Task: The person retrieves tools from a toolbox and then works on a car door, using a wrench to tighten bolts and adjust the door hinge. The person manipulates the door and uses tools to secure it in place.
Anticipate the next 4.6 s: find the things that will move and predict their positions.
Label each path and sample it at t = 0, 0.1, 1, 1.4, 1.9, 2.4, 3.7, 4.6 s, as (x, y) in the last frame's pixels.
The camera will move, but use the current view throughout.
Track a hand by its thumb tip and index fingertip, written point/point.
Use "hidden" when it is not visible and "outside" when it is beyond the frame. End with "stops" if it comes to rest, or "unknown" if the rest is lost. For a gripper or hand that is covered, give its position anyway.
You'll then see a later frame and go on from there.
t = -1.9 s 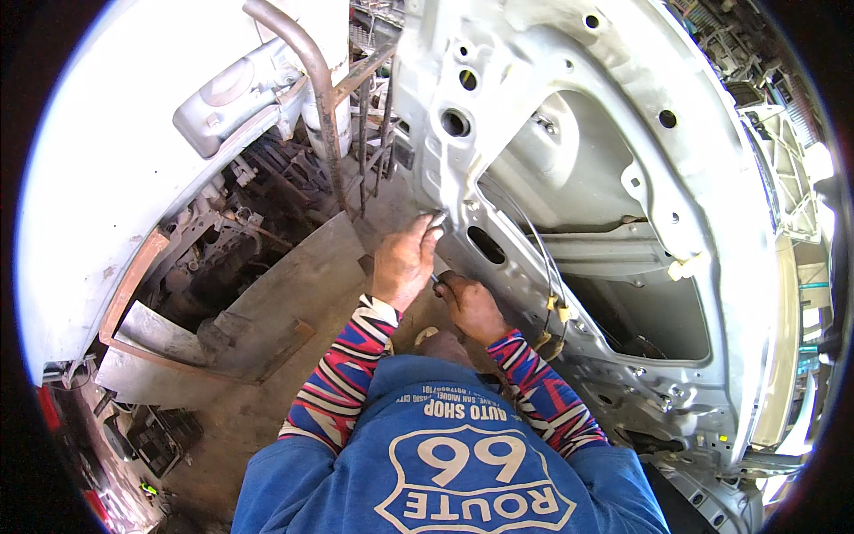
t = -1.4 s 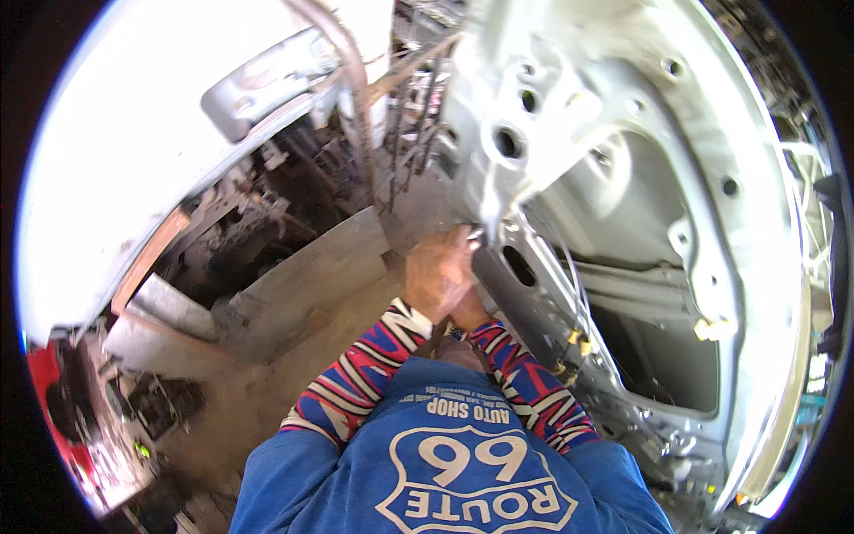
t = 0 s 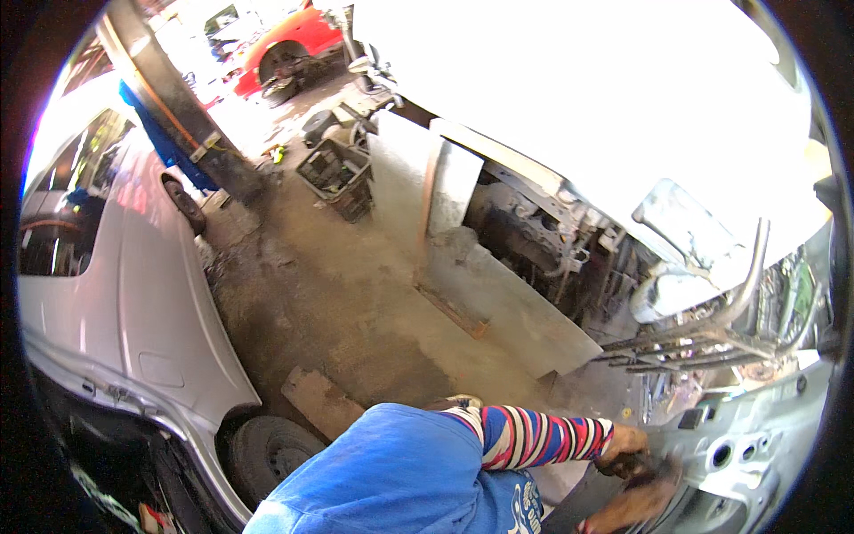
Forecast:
L-shaped socket wrench: hidden hidden (596, 436) (606, 441) (617, 435) (598, 438) hidden hidden
left hand: (627, 471)/(638, 466) (643, 462)/(649, 464) (557, 430)/(564, 424) (578, 436)/(591, 429) (596, 427)/(598, 419) (616, 405)/(612, 401) (598, 447)/(597, 443) (623, 457)/(630, 441)
right hand: (668, 462)/(664, 445) (671, 417)/(673, 409) (624, 451)/(617, 441) (631, 456)/(634, 443) (634, 449)/(635, 440) (629, 440)/(619, 441) (621, 470)/(625, 451) (646, 456)/(629, 432)

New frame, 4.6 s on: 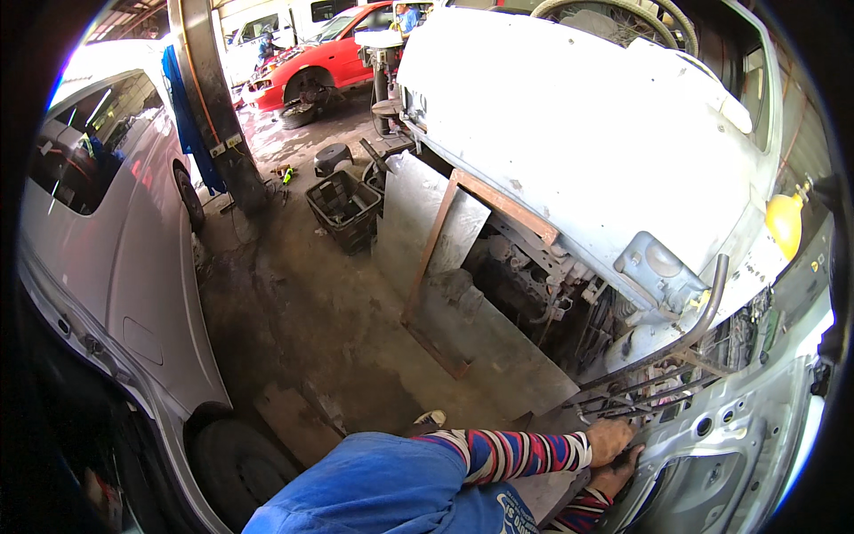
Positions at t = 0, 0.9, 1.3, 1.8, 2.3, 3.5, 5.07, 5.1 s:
L-shaped socket wrench: hidden hidden hidden (590, 423) (588, 414) (511, 452) outside outside
left hand: (623, 448)/(626, 435) (621, 444)/(622, 434) (614, 450)/(615, 441) (581, 430)/(578, 423) (590, 422)/(583, 416) (493, 458)/(506, 460) outside/(359, 519) outside/(370, 518)
right hand: (643, 445)/(625, 428) (631, 454)/(624, 433) (631, 453)/(624, 436) (635, 453)/(632, 444) (619, 450)/(614, 441) (452, 509)/(450, 510) outside outside

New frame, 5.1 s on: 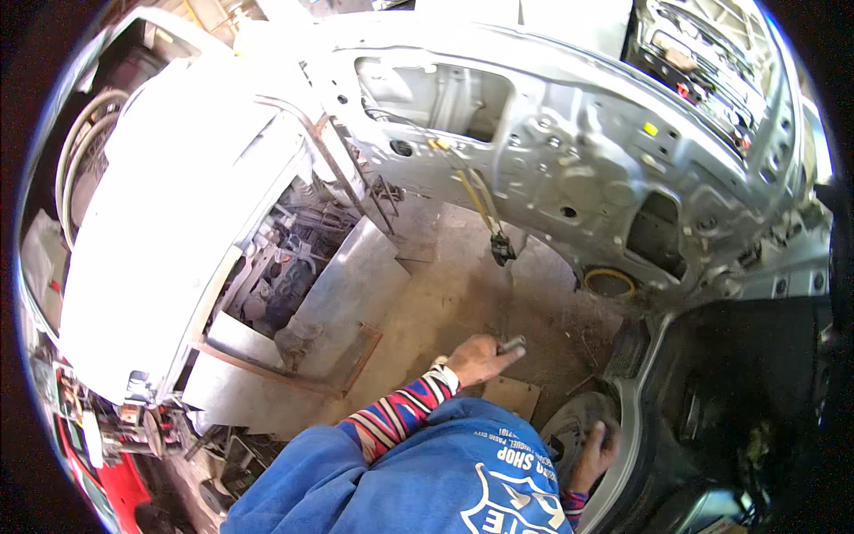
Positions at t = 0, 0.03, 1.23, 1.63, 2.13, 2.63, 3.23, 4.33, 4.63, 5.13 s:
L-shaped socket wrench: (508, 346) (498, 333) (330, 240) (331, 218) (355, 188) (367, 109) (416, 100) (371, 122) (372, 125) (359, 140)
metal window guide channel: hidden hidden hidden hidden (389, 105) (406, 98) (429, 100) (405, 106) (410, 111) (378, 97)
left hand: (516, 355)/(488, 359) (506, 341)/(481, 349) (337, 228)/(349, 240) (341, 206)/(353, 219) (362, 185)/(366, 197) (372, 110)/(375, 102) (405, 103)/(410, 89) (373, 121)/(374, 121) (374, 121)/(377, 120) (362, 131)/(363, 111)
right hand: (605, 429)/(606, 426) (597, 414)/(599, 411) (371, 114)/(371, 107) (379, 111)/(378, 109) (403, 119)/(405, 114) (412, 117)/(403, 113) (414, 124)/(415, 114) (388, 123)/(390, 116) (390, 125)/(392, 121) (363, 105)/(368, 110)

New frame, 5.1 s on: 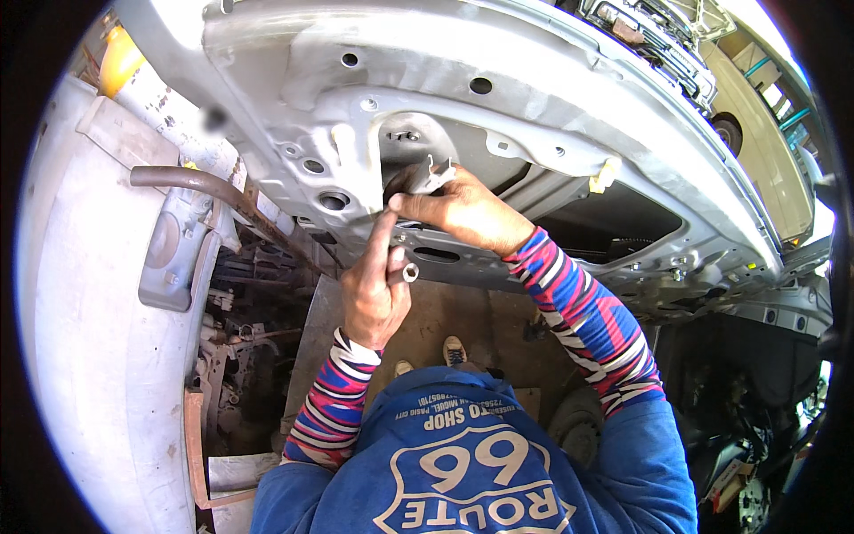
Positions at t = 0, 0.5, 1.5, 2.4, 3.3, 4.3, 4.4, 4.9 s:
L-shaped socket wrench: (403, 275) (357, 294) (423, 301) hidden hidden hidden hidden hidden
metal window guide channel: (423, 179) (530, 228) (598, 372) (688, 494) (717, 516) (728, 530) (720, 530) hidden
left hand: (399, 250)/(393, 209) (375, 273)/(379, 265) (442, 289)/(430, 290) (400, 398)/(395, 399) (453, 384)/(445, 381) (505, 388)/(493, 378) (501, 388)/(488, 377) (497, 383)/(481, 381)
right hand: (400, 202)/(400, 204) (586, 249)/(576, 239) (697, 361)/(697, 358) (703, 515)/(707, 508) (734, 528)/(733, 524) unknown

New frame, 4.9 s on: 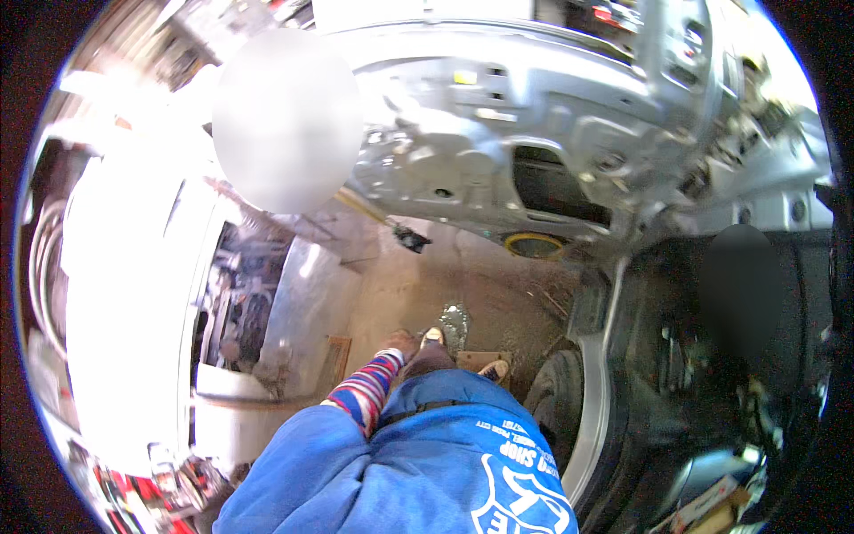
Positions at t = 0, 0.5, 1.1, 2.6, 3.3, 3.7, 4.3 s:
L-shaped socket wrench: hidden (418, 368) (423, 376) (318, 257) (309, 173) (317, 183) (276, 206)
stripped silver car door: (467, 133) (467, 133) (407, 121) (404, 125) (389, 141) (398, 146) (403, 139)
left hand: (418, 343)/(408, 343) (404, 378)/(403, 380) (422, 392)/(415, 396) (332, 272)/(347, 295) (313, 192)/(306, 202) (319, 202)/(316, 213) (289, 220)/(293, 227)

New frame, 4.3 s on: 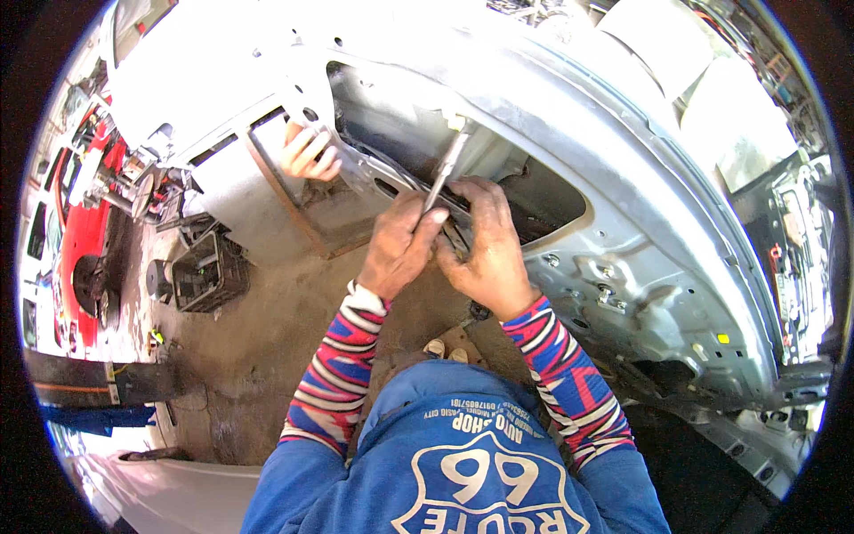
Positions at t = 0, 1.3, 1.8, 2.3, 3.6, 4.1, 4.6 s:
L-shaped socket wrench: (443, 175) (320, 313) hidden hidden hidden hidden (295, 340)
stripped silver car door: (594, 220) (538, 204) (541, 142) (536, 140) (563, 125) (532, 122) (534, 133)
left hand: (438, 211)/(433, 213) (322, 317)/(320, 323) (354, 329)/(345, 325) (352, 341)/(342, 336) (350, 340)/(343, 336) (307, 360)/(299, 364) (298, 341)/(293, 347)
right hand: (446, 236)/(460, 182) (428, 189)/(446, 194) (446, 185)/(449, 178) (445, 178)/(448, 173) (448, 177)/(457, 177) (457, 177)/(478, 177) (373, 117)/(403, 110)

